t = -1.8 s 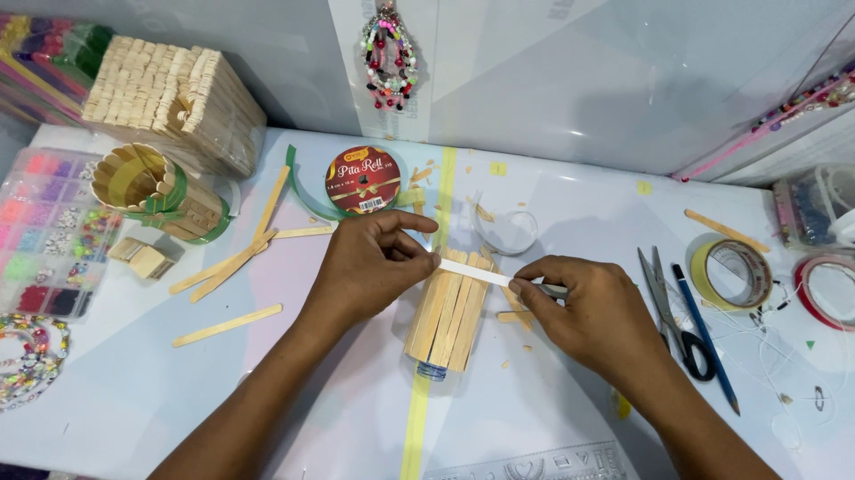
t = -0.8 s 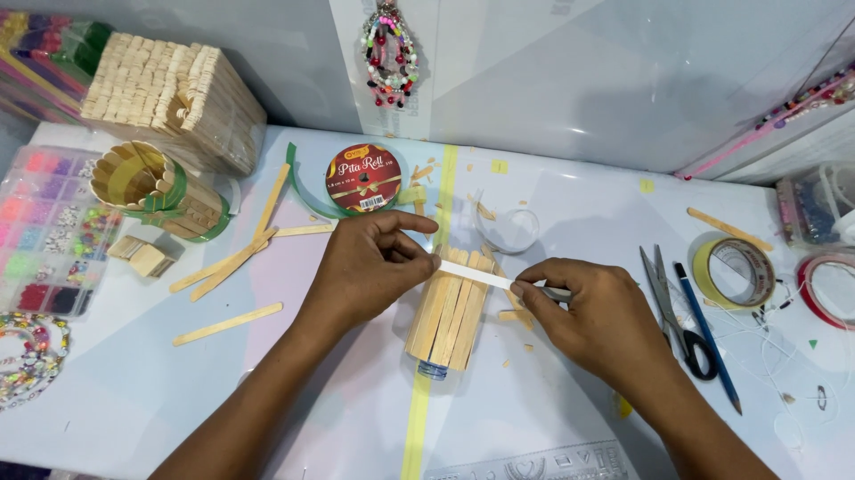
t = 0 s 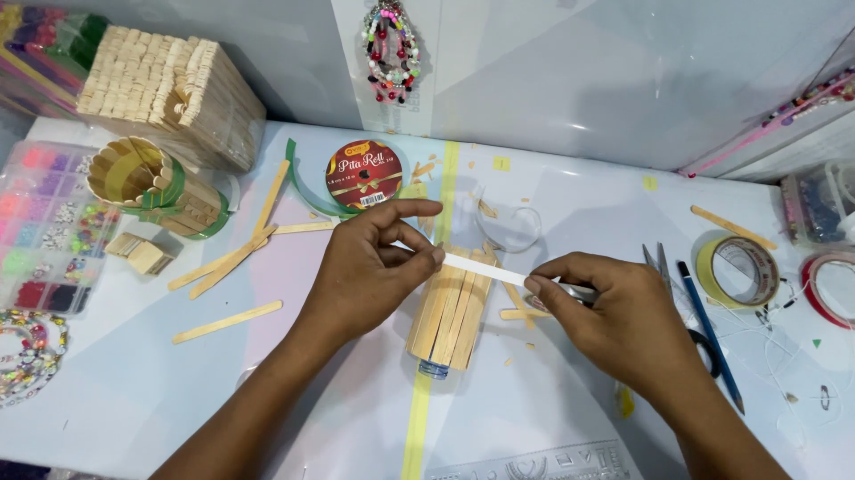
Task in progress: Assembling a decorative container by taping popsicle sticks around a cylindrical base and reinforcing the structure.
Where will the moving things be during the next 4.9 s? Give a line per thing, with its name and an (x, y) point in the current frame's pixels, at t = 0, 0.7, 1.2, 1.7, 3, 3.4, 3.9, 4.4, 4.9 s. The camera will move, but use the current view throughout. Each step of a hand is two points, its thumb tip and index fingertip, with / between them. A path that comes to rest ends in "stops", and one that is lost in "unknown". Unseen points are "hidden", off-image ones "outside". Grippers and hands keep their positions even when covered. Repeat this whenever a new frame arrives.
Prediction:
white tape roll: (574, 292) (563, 305) (559, 307) (561, 306) (553, 300) (552, 299) (550, 301) stops
left hand: (427, 260)/(438, 213) (432, 264)/(427, 223) (431, 269)/(425, 225) (433, 268)/(427, 223) (431, 262)/(426, 225) (436, 262)/(429, 235) (435, 263)/(428, 244) stops
right hand: (544, 289)/(533, 280) (527, 301)/(526, 296) (521, 303)/(522, 296) (524, 299)/(526, 292) (519, 294)/(521, 289) (520, 294)/(522, 288) (519, 295)/(521, 287) stops

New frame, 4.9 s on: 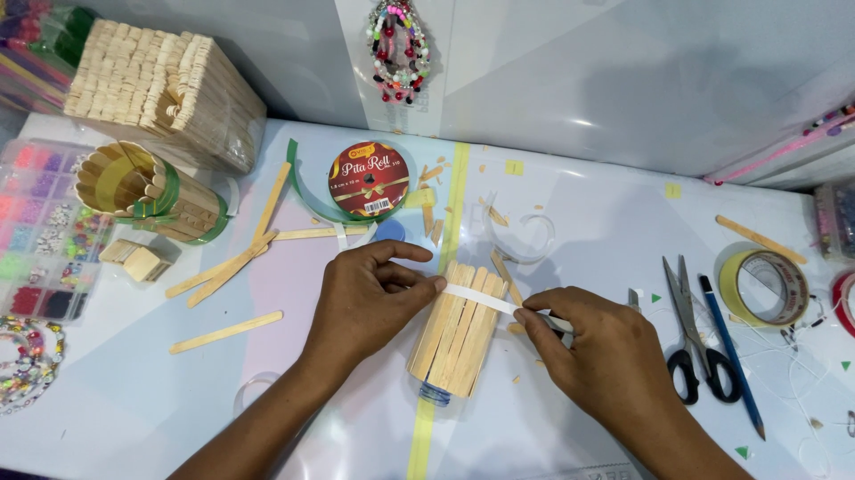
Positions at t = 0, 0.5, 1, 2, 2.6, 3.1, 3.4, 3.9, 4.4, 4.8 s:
popsicle-stick-covered bottle container: (458, 331) (458, 331) (474, 334) (465, 311) (427, 302) (405, 296) (407, 289) (411, 299) (418, 312) (419, 323)
white tape roll: (558, 325) (555, 327) (555, 333) (566, 373) (531, 359) (525, 317) (523, 301) (531, 291) stops
left hand: (443, 283)/(432, 264) (431, 279)/(429, 263) (498, 368)/(455, 285) (496, 356)/(420, 236) (472, 344)/(398, 237) (452, 332)/(364, 209) (458, 325)/(374, 215) (467, 329)/(400, 230) (475, 345)/(424, 247) (475, 358)/(431, 255)
right hand: (524, 320)/(528, 305) (523, 322)/(526, 309) (525, 324)/(528, 311) (525, 365)/(517, 344) (495, 393)/(494, 373) (488, 350)/(482, 336) (487, 335)/(489, 324) (491, 322)/(490, 311) (493, 315)/(488, 308) (495, 311)/(490, 304)

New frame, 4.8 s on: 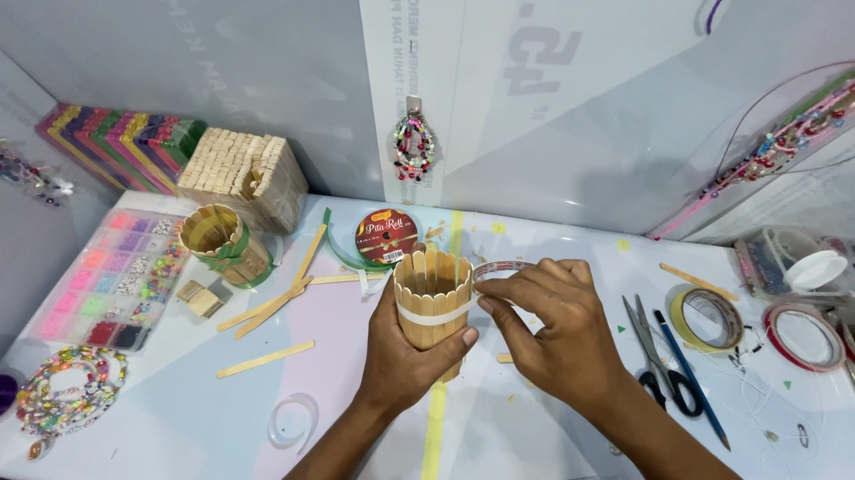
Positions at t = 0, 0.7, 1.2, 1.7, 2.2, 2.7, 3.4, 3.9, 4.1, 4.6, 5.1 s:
popsicle-stick-covered bottle container: (433, 312) (435, 320) (437, 324) (440, 329) (439, 332) (440, 337) (447, 338) (456, 327) (454, 326) (438, 331) (435, 335)
white tape roll: (509, 280) (506, 285) (506, 284) (507, 287) (504, 288) (503, 288) hidden hidden hidden (500, 320) (493, 318)
left hand: (472, 331)/(440, 266) (472, 339)/(435, 253) (470, 347)/(439, 256) (468, 359)/(451, 257) (464, 368)/(457, 261) (463, 371)/(462, 259) (461, 377)/(483, 328) (456, 348)/(461, 281) (466, 343)/(471, 290) (474, 347)/(468, 309) (465, 350)/(472, 301)
right hand: (484, 299)/(481, 292) (483, 304)/(478, 296) (484, 304)/(479, 294) (484, 304)/(481, 300) (482, 308)/(479, 304) (482, 306)/(479, 305) (487, 311)/(484, 306) (497, 307)/(493, 301) (494, 310)/(492, 302) (478, 319)/(472, 304) (471, 319)/(471, 317)

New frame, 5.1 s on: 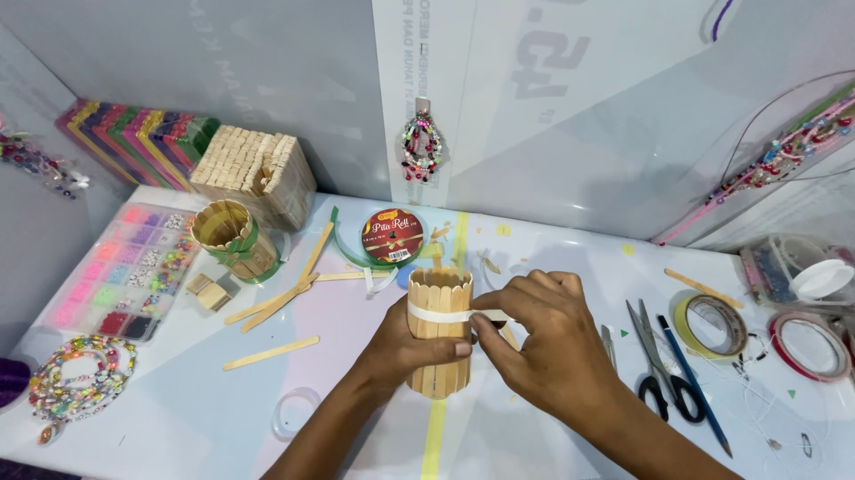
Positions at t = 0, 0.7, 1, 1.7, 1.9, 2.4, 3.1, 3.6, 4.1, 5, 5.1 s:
popsicle-stick-covered bottle container: (440, 332) (447, 320) (443, 312) (414, 286) (408, 283) (405, 283) (413, 285) (422, 285) (435, 284) (434, 306) (435, 314)
white tape roll: (497, 316) (510, 322) (504, 338) (506, 323) (505, 328) (521, 303) (529, 285) (511, 282) (510, 292) (534, 276) (535, 281)
left hand: (469, 347)/(477, 300) (463, 326)/(458, 281) (477, 334)/(451, 276) (453, 309)/(413, 255) (448, 306)/(409, 254) (450, 306)/(410, 257) (463, 314)/(417, 257) (460, 313)/(419, 264) (466, 319)/(416, 253) (479, 340)/(434, 265) (478, 352)/(433, 271)
right hand: (476, 317)/(476, 314) (488, 324)/(480, 305) (477, 339)/(467, 319) (468, 347)/(498, 362) (463, 355)/(493, 370) (478, 322)/(507, 345) (487, 299)/(519, 316) (497, 309)/(507, 305) (499, 318)/(502, 320) (509, 311)/(525, 318) (512, 319)/(527, 325)

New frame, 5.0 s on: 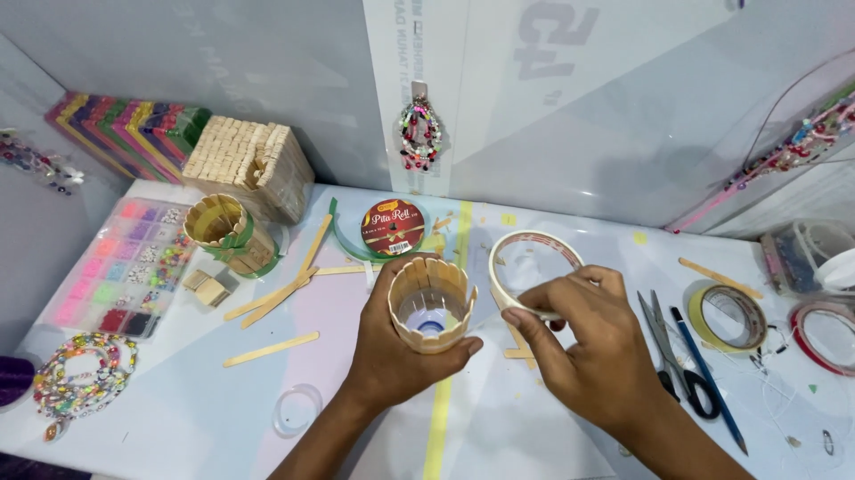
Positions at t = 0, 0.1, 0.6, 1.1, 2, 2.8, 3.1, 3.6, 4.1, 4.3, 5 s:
popsicle-stick-covered bottle container: (432, 307) (433, 315) (415, 349) (414, 358) (418, 363) (421, 367) (426, 363) (450, 355) (453, 361) (450, 361) (440, 356)
white tape roll: (537, 275) (538, 281) (540, 300) (534, 302) (522, 295) (519, 296) (514, 292) (507, 293) (511, 298) (512, 299) (512, 307)
left hand: (479, 343)/(432, 263) (478, 355)/(430, 269) (443, 410)/(438, 306) (430, 426)/(438, 314) (427, 433)/(445, 321) (432, 432)/(453, 329) (444, 428)/(479, 371) (425, 339)/(489, 313) (401, 311)/(490, 320) (401, 340)/(488, 324) (446, 366)/(475, 316)
right hand: (510, 313)/(527, 320) (513, 322)/(530, 329) (502, 347)/(531, 358) (494, 344)/(523, 354) (479, 330)/(503, 344) (473, 326)/(497, 353) (477, 325)/(494, 337) (494, 315)/(500, 314) (494, 322)/(501, 318) (494, 324)/(502, 322) (509, 334)/(506, 325)

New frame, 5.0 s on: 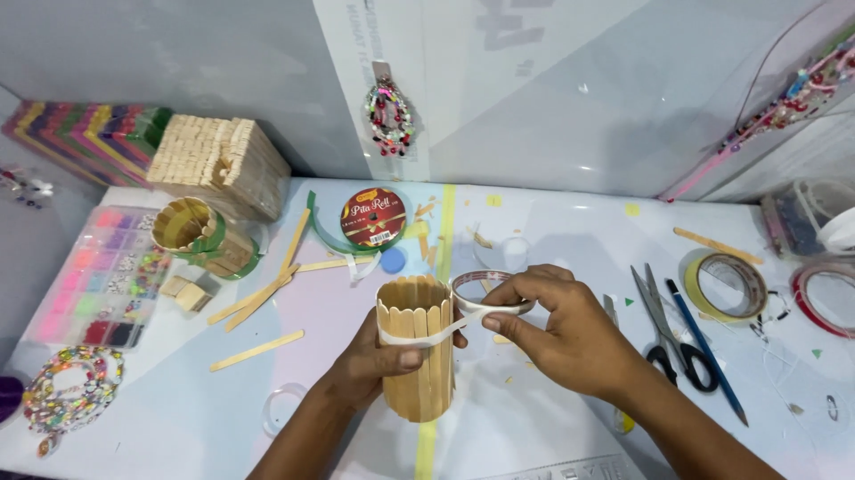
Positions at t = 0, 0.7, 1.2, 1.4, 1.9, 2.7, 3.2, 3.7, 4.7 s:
popsicle-stick-covered bottle container: (415, 349) (429, 351) (425, 352) (424, 354) (426, 358) (437, 359) (439, 376) (436, 377) (439, 395)
white tape roll: (492, 292) (493, 325) (490, 339) (489, 341) (496, 345) (505, 344) (494, 334) (499, 337) (499, 353)
black-handled scissors: (669, 336) (669, 336) (664, 333) (665, 335) (671, 338) (614, 430) (554, 446) (547, 446) (519, 445)
left hand: (419, 360)/(453, 304) (439, 367)/(468, 320) (431, 370)/(465, 321) (431, 373)/(465, 320) (437, 375)/(465, 322) (450, 387)/(481, 337) (437, 436)/(464, 361) (436, 436)/(467, 361) (430, 450)/(473, 370)
right hand: (490, 321)/(487, 312) (487, 359)/(495, 335) (661, 374)/(676, 338) (672, 388)/(688, 346) (674, 372)/(674, 356) (662, 456)/(619, 454) (588, 462)/(552, 477) (574, 458)/(548, 476) (525, 439)/(503, 462)

